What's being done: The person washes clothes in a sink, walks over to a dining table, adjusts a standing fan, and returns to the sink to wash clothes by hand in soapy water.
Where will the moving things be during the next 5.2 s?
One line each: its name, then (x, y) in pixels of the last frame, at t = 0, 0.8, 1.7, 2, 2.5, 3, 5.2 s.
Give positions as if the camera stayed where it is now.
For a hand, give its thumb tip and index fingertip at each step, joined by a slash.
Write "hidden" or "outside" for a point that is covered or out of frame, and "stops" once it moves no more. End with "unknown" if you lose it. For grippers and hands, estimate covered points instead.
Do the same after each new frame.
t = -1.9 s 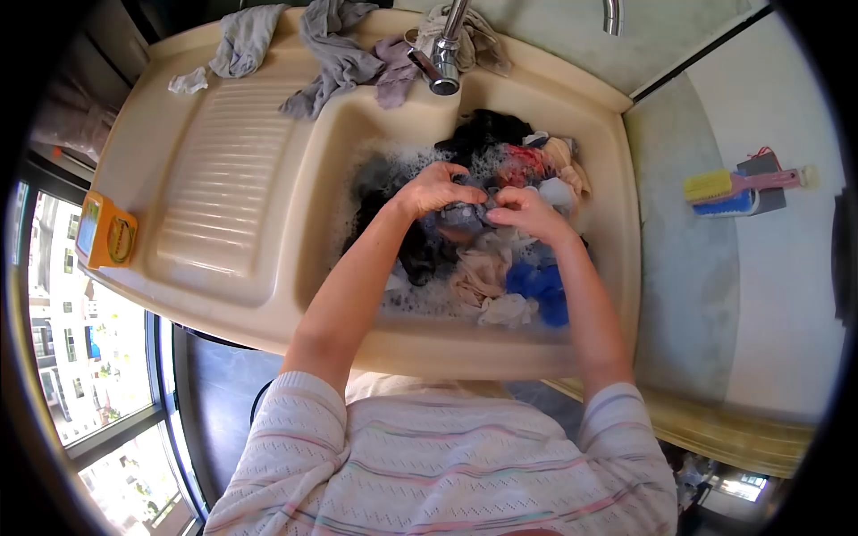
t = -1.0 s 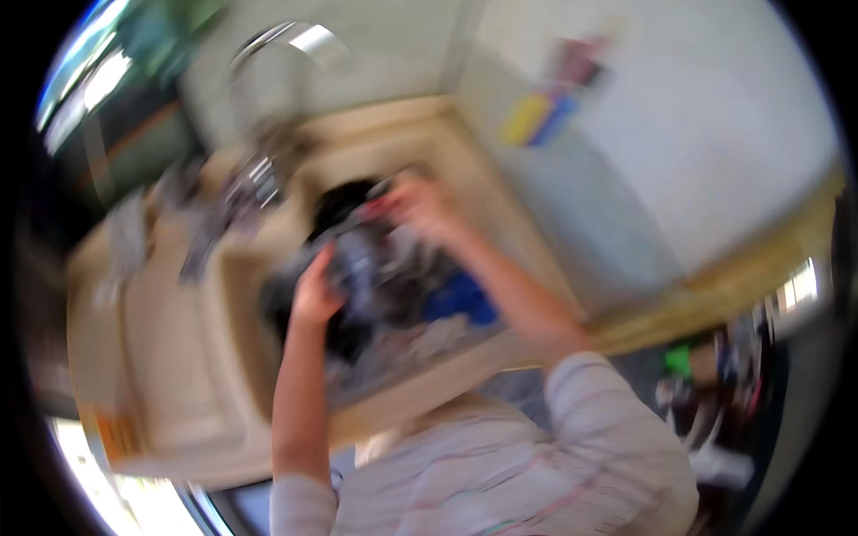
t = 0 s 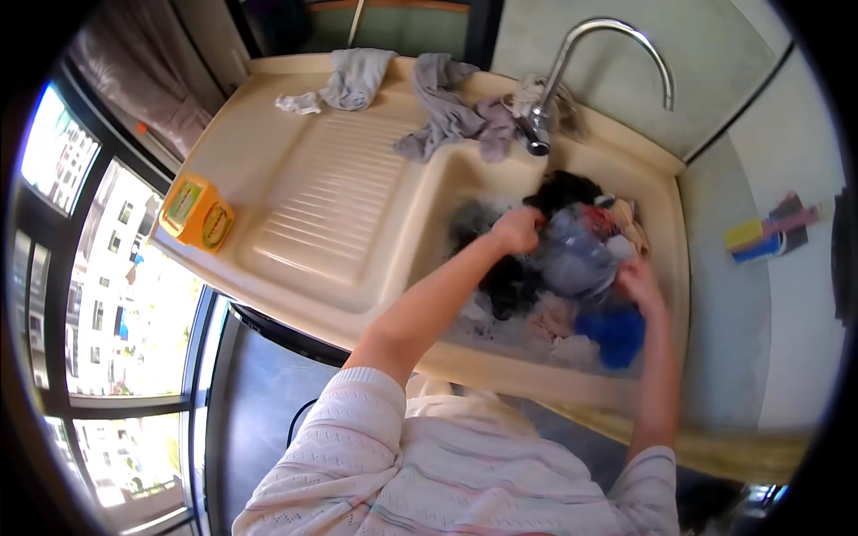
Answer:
gray-blue garment: (579, 257) (551, 271) stops
white towel with blue stripe: (355, 78) (357, 69) (424, 213) (389, 284) (466, 244) (484, 220) (379, 76)
left hand: (529, 238)/(543, 220) (372, 91)/(361, 81) (377, 56)/(394, 52) (451, 150)/(459, 151) (502, 265)/(516, 246) (488, 202)/(501, 178) (285, 87)/(289, 81)
right hand: (624, 268)/(622, 262) (534, 251)/(530, 249) (401, 190)/(386, 168) (370, 279)/(380, 250) (533, 222)/(525, 198) (471, 151)/(481, 138) (528, 365)/(530, 366)

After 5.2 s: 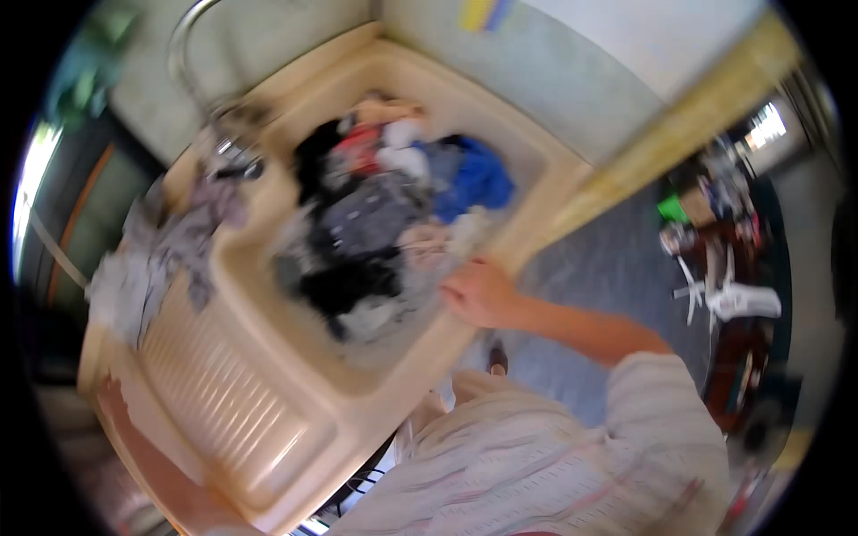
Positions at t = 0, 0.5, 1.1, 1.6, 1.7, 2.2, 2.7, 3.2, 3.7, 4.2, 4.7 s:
left hand: (113, 380)/(108, 373) (567, 269)/(560, 246) (658, 225)/(657, 224) (658, 162)/(655, 160) (640, 150)/(634, 148) (616, 99)/(616, 99) (640, 85)/(637, 85) (635, 61)/(634, 61) (660, 67)/(659, 67) (658, 58)/(659, 58) (679, 69)/(679, 69)
right hand: (449, 294)/(451, 291) (607, 302)/(603, 301) (680, 274)/(677, 276) (687, 297)/(686, 299) (691, 265)/(691, 268) (688, 172)/(686, 174) (692, 159)/(692, 159) (689, 118)/(688, 119) (696, 116)/(697, 116) (696, 103)/(695, 103) (706, 108)/(705, 108)

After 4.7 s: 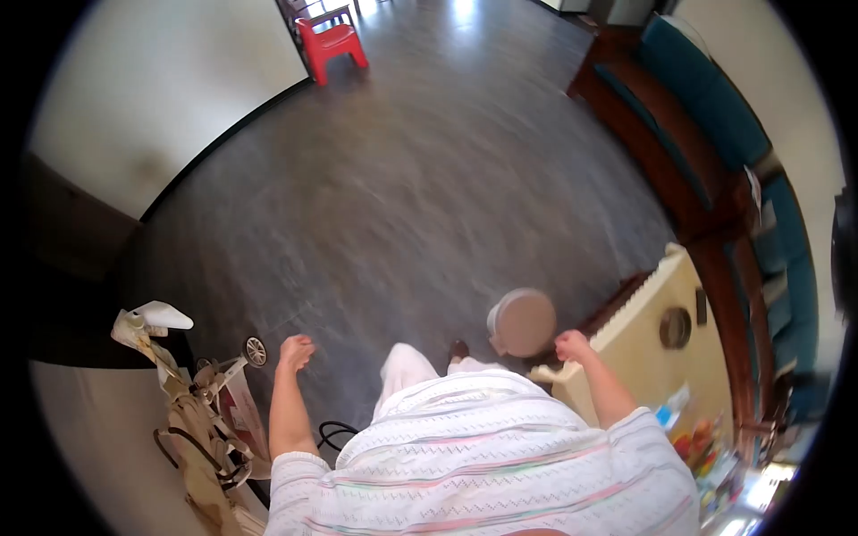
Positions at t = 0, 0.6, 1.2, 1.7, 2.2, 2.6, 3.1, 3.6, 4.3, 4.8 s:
left hand: (312, 349)/(312, 345) (315, 112)/(314, 115) (387, 23)/(386, 26) outside outside outside outside outside outside outside
right hand: (559, 346)/(556, 348) (513, 171)/(513, 175) (476, 19)/(474, 21) (490, 21)/(490, 21) outside outside outside outside outside outside

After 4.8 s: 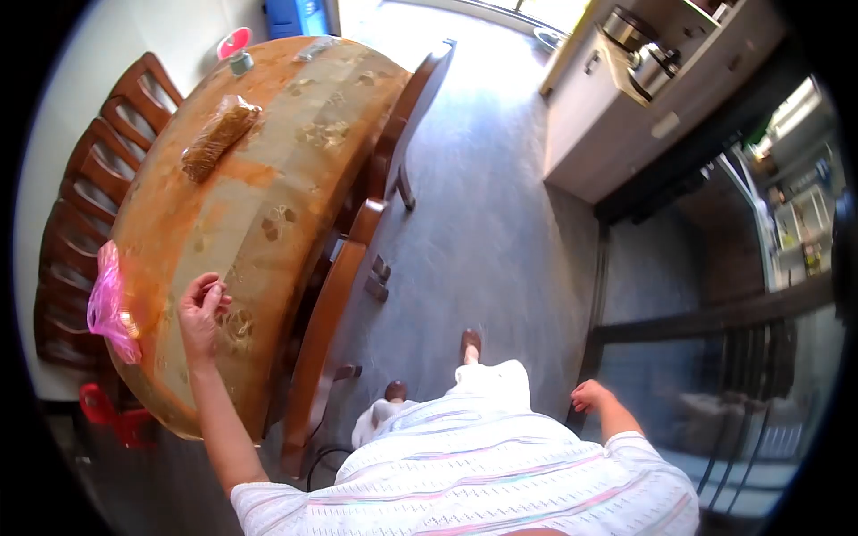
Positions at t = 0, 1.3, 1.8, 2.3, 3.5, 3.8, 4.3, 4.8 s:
white remote control in plastic wrap: (316, 50) (313, 51) (313, 59) (316, 36) hidden hidden outside (297, 103)
left hand: (217, 286)/(217, 276) (296, 227)/(289, 226) (292, 242)/(285, 239) (291, 255)/(284, 252) (288, 241)/(280, 240) (287, 240)/(279, 239) (286, 244)/(278, 245) (287, 233)/(282, 228)
right hand: (575, 394)/(573, 396) (335, 35)/(322, 33) (333, 53)/(322, 46) (323, 25)/(320, 31) outside outside outside (296, 96)/(303, 95)

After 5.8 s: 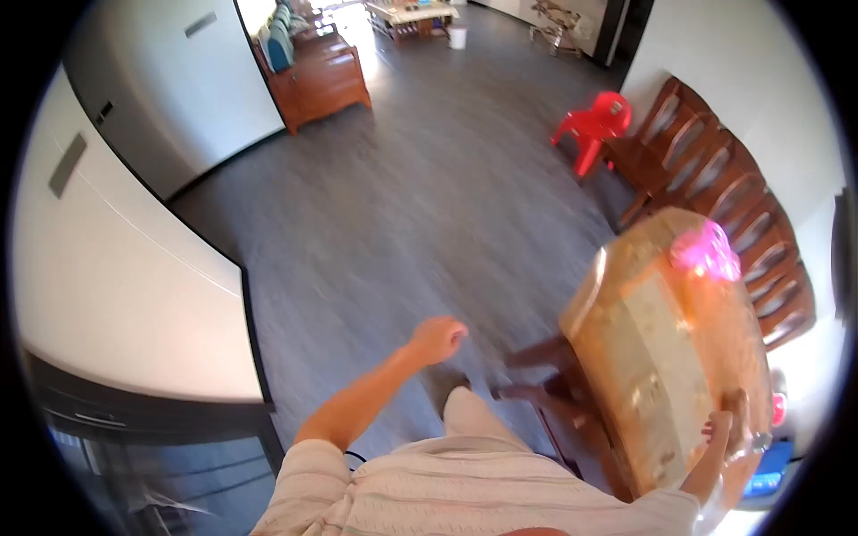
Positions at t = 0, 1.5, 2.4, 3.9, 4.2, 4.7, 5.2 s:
left hand: (453, 341)/(458, 337) (379, 98)/(379, 99) (434, 43)/(433, 44) (458, 3)/(458, 4) (456, 1)/(456, 2) outside outside
right hand: (710, 418)/(709, 418) (498, 69)/(497, 71) (509, 28)/(509, 30) (515, 12)/(515, 12) (506, 0)/(506, 1) outside outside

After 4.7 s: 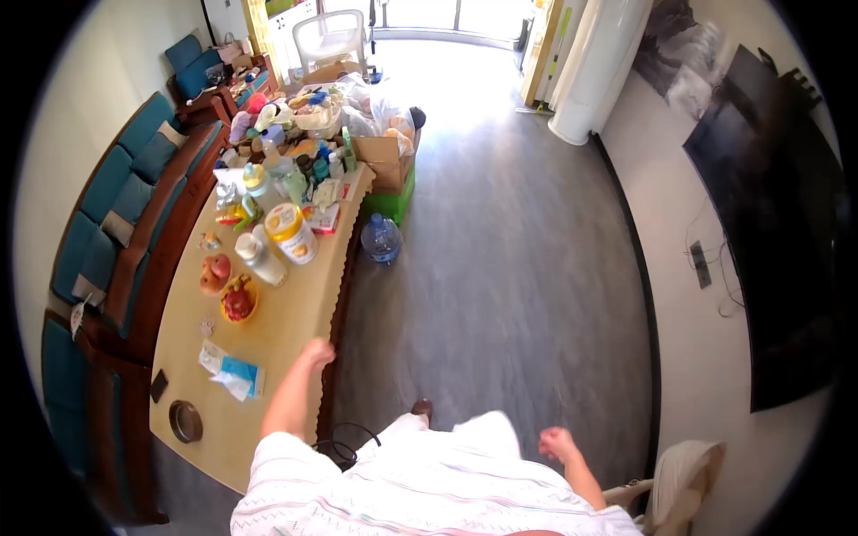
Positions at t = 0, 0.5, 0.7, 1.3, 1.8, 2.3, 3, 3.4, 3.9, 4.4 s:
black standing fan: (371, 27) (371, 27) (371, 27) (371, 27) (371, 27) (371, 27) (371, 27) (363, 24) (351, 35) (351, 34)
left hand: (330, 357)/(331, 359) (435, 199)/(434, 198) (428, 171)/(426, 171) (459, 80)/(459, 81) (424, 67)/(422, 70) (410, 38)/(408, 40) (389, 21)/(381, 21) (380, 15)/(372, 17) (369, 24)/(361, 27) (367, 23)/(361, 26)
right hand: (542, 437)/(541, 436) (596, 287)/(596, 290) (568, 172)/(565, 174) (564, 153)/(563, 154) (500, 55)/(499, 57) (497, 65)/(498, 66) (448, 22)/(448, 24) (459, 33)/(459, 35) (456, 24)/(457, 26) (448, 20)/(449, 22)

